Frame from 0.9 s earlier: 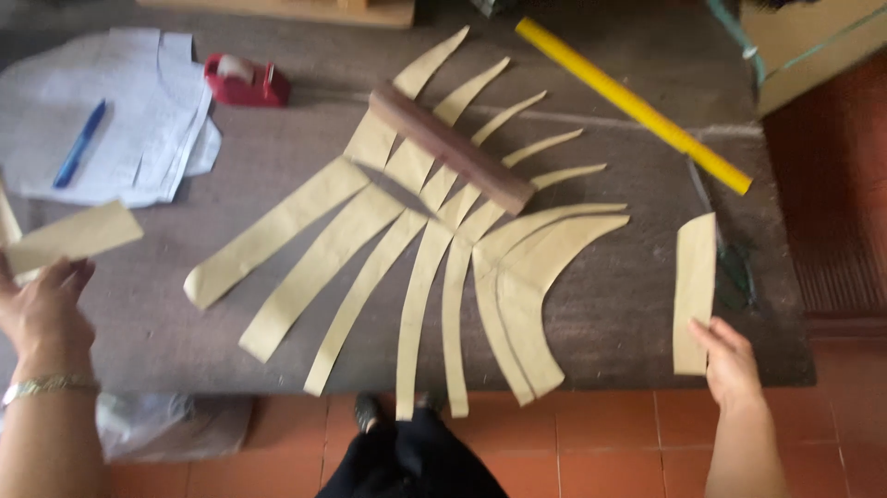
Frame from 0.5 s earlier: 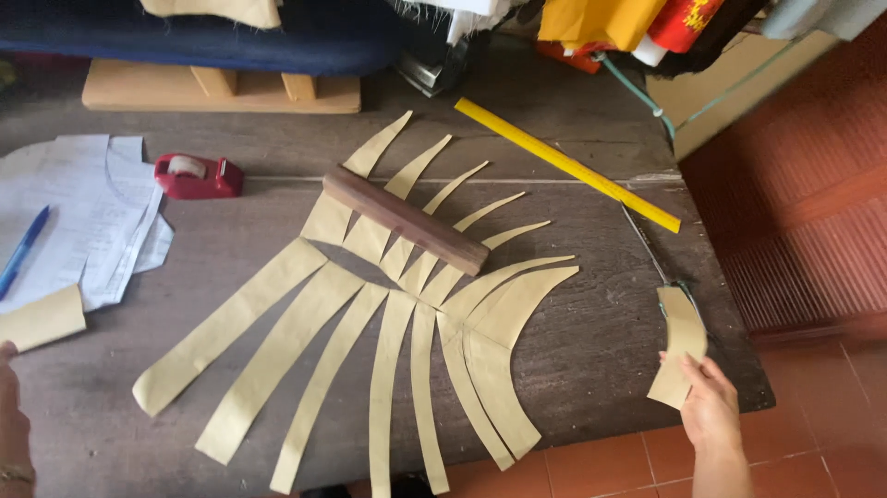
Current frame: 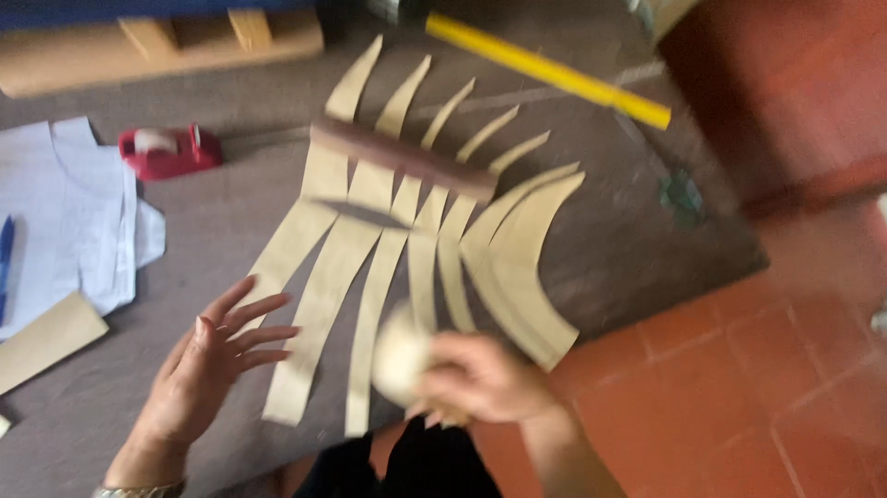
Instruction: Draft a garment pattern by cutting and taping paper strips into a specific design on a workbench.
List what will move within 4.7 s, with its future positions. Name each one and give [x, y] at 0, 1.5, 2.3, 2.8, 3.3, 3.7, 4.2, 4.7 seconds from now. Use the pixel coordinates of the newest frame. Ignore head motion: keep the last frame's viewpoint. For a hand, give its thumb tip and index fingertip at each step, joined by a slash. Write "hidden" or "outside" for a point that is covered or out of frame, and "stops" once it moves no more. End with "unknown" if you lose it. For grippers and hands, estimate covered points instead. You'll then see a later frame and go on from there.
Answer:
long tan paper strip: [402, 360] [139, 311] [163, 300] [215, 292] [323, 379] [319, 359] [317, 343] [321, 334]
left hand: [202, 326]/[251, 287] [118, 336]/[119, 342] [141, 327]/[141, 328] [178, 345]/[183, 333] [263, 399]/[279, 390] [248, 390]/[253, 380] [245, 351]/[236, 359] [240, 333]/[233, 343]
right hand: [431, 382]/[424, 365] [352, 402]/[341, 368] [354, 398]/[343, 365] [349, 378]/[338, 346] [387, 355]/[391, 372] [412, 342]/[414, 354] [415, 338]/[418, 348] [418, 342]/[418, 346]

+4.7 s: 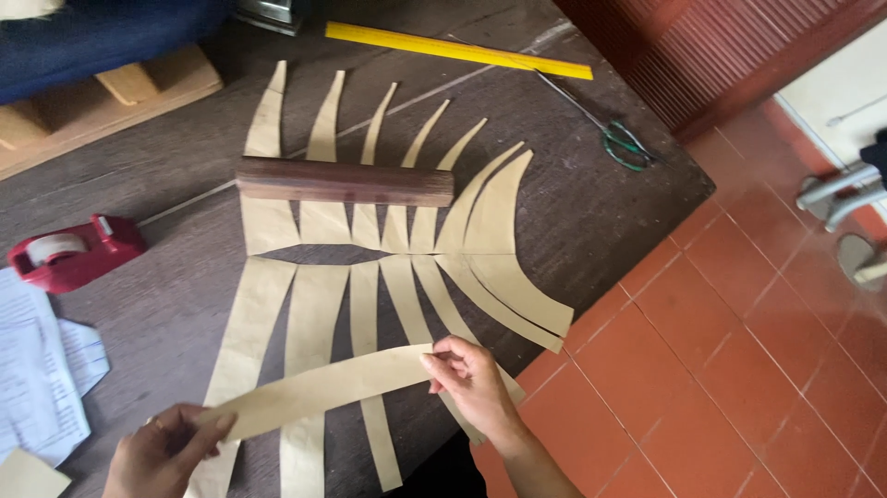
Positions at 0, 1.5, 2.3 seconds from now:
long tan paper strip: [319, 389] [330, 237] [255, 263]
left hand: [228, 417]/[223, 431] [285, 245]/[247, 190] [201, 216]/[204, 195]
right hand: [425, 363]/[425, 367] [413, 221]/[416, 219] [365, 264]/[328, 285]

